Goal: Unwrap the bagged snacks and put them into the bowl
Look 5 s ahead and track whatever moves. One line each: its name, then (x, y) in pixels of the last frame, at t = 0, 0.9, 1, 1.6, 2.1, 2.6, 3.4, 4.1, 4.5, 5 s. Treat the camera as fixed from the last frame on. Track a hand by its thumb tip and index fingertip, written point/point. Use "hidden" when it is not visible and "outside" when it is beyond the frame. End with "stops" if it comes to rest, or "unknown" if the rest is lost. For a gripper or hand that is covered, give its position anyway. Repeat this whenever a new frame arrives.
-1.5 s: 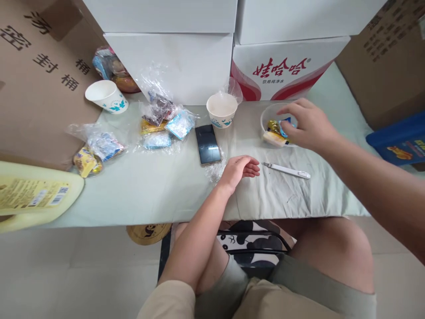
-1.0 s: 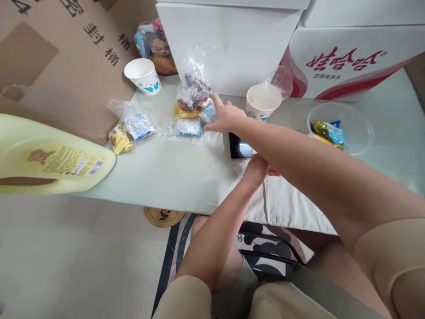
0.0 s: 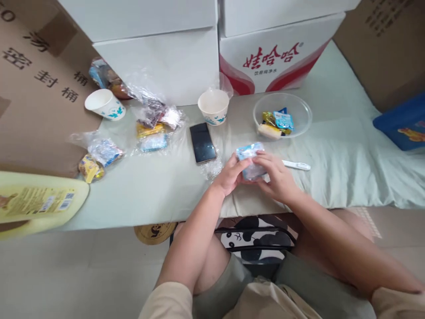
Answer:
small bundle of blue and pale snack packets: (250, 159) (238, 144) (226, 142) (248, 169) (254, 162) (258, 157) (255, 163) (304, 104) (282, 108) (282, 108)
clear plastic wrap: (251, 164) (242, 146) (233, 141) (250, 167) (251, 160) (251, 158) (252, 181) (246, 171) (242, 172) (259, 187)
white utility knife: (296, 165) (263, 162) (268, 163) (286, 156) stops
left hand: (253, 157)/(252, 152) (248, 154)/(231, 138) (240, 149)/(223, 134) (249, 170)/(246, 157) (226, 157)/(219, 149) (232, 170)/(233, 170) (247, 155)/(243, 157) (234, 143)/(231, 150) (237, 146)/(231, 152) (249, 190)/(253, 180)
right hand: (259, 176)/(250, 160) (266, 169)/(263, 174) (271, 168)/(269, 174) (280, 166)/(270, 155) (290, 157)/(285, 152) (291, 171)/(284, 173) (259, 176)/(251, 156) (290, 120)/(299, 106) (276, 139)/(272, 138) (274, 194)/(266, 179)

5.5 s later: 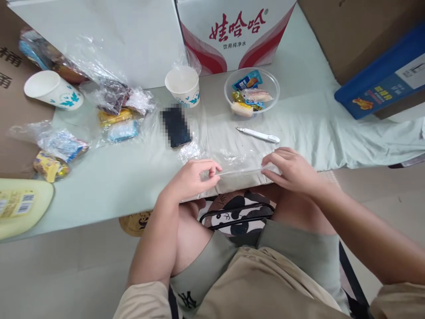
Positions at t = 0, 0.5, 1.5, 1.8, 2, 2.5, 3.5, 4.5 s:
clear plastic wrap: (239, 170) (244, 188) (228, 164) (232, 155) (231, 153) (235, 155) (231, 155) (255, 164)
left hand: (217, 176)/(208, 180) (207, 161)/(206, 150) (211, 151)/(207, 153) (217, 141)/(214, 152) (225, 140)/(219, 149) (219, 144)/(216, 144) (225, 140)/(218, 137) (220, 137)/(234, 151)
right hand: (263, 169)/(262, 168) (271, 194)/(270, 198) (227, 160)/(232, 171) (232, 157)/(230, 167) (229, 161)/(227, 170) (231, 162)/(228, 172) (233, 161)/(231, 173) (269, 135)/(255, 141)

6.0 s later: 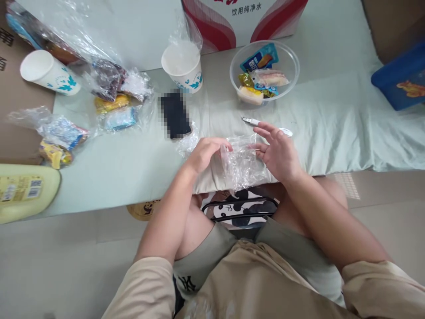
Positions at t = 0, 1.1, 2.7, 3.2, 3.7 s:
clear plastic wrap: (242, 162) (236, 136) (192, 7) (167, 64) hidden
left hand: (222, 137)/(230, 152) (228, 146)/(211, 114) (161, 120)/(171, 114) (163, 121)/(171, 124) (164, 123)/(170, 129)
right hand: (264, 134)/(253, 129) (254, 138)/(250, 132) (211, 30)/(212, 20) (165, 65)/(174, 69) (131, 41)/(152, 46)

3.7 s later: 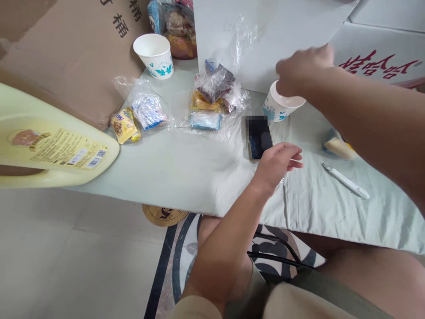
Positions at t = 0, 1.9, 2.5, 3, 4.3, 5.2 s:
blue tofu snack packets: (206, 121) (232, 142) (268, 141) (254, 133) (338, 188) (324, 191)
clear plastic wrap: (206, 121) (230, 143) (267, 141) (252, 133) (338, 188) (328, 188)
yellow snack packet in clear plastic: (207, 103) (221, 124) (246, 131) (236, 123) stops
left hand: (300, 147)/(299, 154) (295, 173)/(290, 175) (298, 165)/(294, 171) (264, 136)/(257, 135) (349, 194)/(325, 173) (342, 184)/(328, 176)
right hand: (273, 66)/(281, 75) (249, 131)/(237, 130) (278, 129)/(269, 132) (261, 129)/(252, 124) (349, 194)/(333, 180) (361, 174)/(349, 177)

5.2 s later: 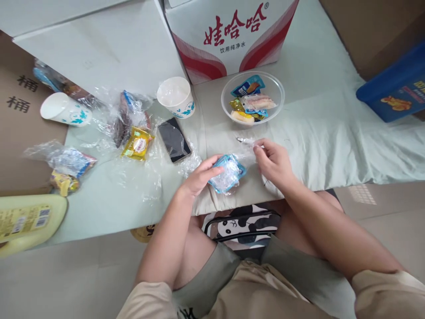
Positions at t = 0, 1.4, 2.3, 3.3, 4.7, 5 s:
blue tofu snack packets: (226, 174) (232, 161) (246, 165) (292, 119) (250, 88) (250, 88)
clear plastic wrap: (232, 168) (230, 168) (212, 169) (215, 161) (201, 169) (214, 157)
left hand: (226, 166)/(229, 158) (217, 159)/(221, 151) (182, 156)/(191, 161) (199, 151)/(200, 154) (181, 157)/(187, 166) (199, 163)/(195, 164)
right hand: (250, 146)/(249, 151) (234, 158)/(235, 151) (254, 148)/(232, 149) (271, 125)/(279, 86) (253, 129)/(255, 120) (238, 165)/(242, 143)

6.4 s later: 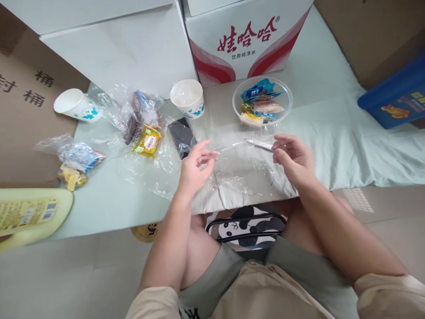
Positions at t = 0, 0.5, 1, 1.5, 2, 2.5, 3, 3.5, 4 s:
clear plastic wrap: (242, 164) (245, 168) (242, 186) (241, 178) (240, 184) (239, 170) (243, 162) (243, 172) (248, 153)
left hand: (214, 161)/(209, 142) (215, 174)/(208, 173) (224, 161)/(217, 163) (193, 145)/(215, 149) (225, 175)/(228, 172) (230, 165)/(221, 145) (231, 160)/(230, 159) (226, 165)/(227, 170) (235, 166)/(229, 154)
right hand: (272, 150)/(270, 140) (277, 161)/(280, 164) (270, 162)/(268, 150) (248, 171)/(252, 176) (264, 171)/(252, 171) (251, 167)/(258, 139) (251, 164)/(250, 162) (259, 163)/(258, 166) (260, 162)/(267, 163)

